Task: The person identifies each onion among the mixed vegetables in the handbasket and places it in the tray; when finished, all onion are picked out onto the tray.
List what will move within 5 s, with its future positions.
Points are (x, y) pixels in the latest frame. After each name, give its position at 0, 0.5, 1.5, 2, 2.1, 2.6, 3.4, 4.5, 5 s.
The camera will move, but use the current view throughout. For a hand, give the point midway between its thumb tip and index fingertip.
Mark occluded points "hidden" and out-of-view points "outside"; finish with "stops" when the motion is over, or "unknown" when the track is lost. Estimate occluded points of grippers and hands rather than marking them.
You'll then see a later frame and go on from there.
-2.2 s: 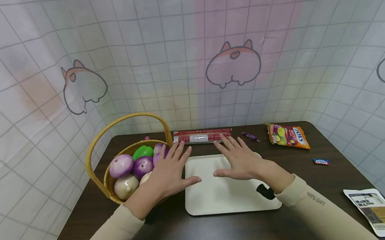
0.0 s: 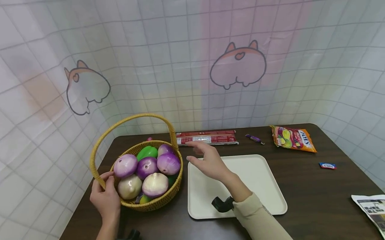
deep purple onion: (168, 164) (168, 164) (167, 163) (171, 159) (173, 158) (182, 158) (203, 155) (212, 159) (209, 162)
right hand: (187, 150) (172, 150) (168, 160) (171, 158) (172, 158) (182, 157) (198, 154) (209, 156) (207, 156)

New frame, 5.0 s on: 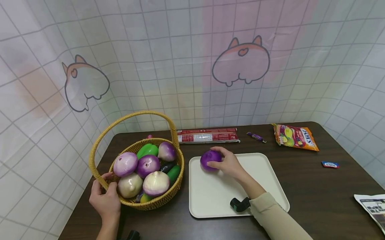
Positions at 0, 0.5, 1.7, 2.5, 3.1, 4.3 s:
deep purple onion: (211, 161) (206, 163) (201, 164) stops
right hand: (208, 154) (205, 158) (202, 159) (201, 152) (180, 159) (153, 181)

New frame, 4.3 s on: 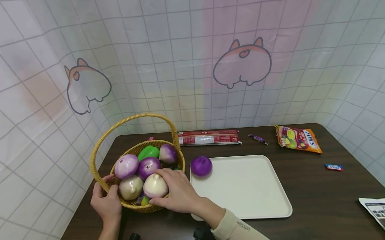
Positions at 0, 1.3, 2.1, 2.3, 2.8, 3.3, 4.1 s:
white and purple onion: (156, 187) (177, 168) (197, 151) (200, 151) (218, 150) (224, 153) (231, 161)
right hand: (154, 183) (173, 164) (194, 149) (197, 148) (214, 148) (220, 150) (228, 158)

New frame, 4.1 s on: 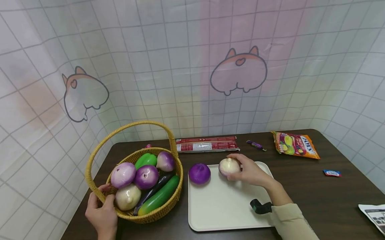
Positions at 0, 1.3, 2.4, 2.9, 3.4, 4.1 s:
right hand: (226, 165) (224, 168) (218, 158) (194, 171) (174, 181) (161, 178)

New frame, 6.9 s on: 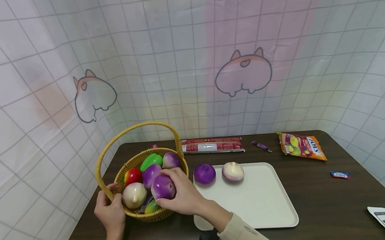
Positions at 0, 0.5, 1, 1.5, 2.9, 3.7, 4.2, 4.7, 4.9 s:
white and purple onion: (163, 188) (170, 187) (179, 185) (190, 184) (245, 169) (259, 164) (262, 169) (261, 172) (260, 172)
right hand: (159, 183) (168, 185) (178, 182) (187, 181) (239, 165) (255, 159) (257, 163) (256, 166) (256, 167)

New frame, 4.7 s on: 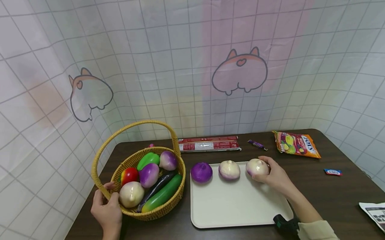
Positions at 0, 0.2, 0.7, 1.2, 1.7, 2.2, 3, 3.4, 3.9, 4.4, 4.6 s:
right hand: (252, 164) (252, 165) (252, 166) (254, 164) (257, 159) (248, 157) (214, 170) (192, 176) (174, 179) (158, 180) (150, 182)

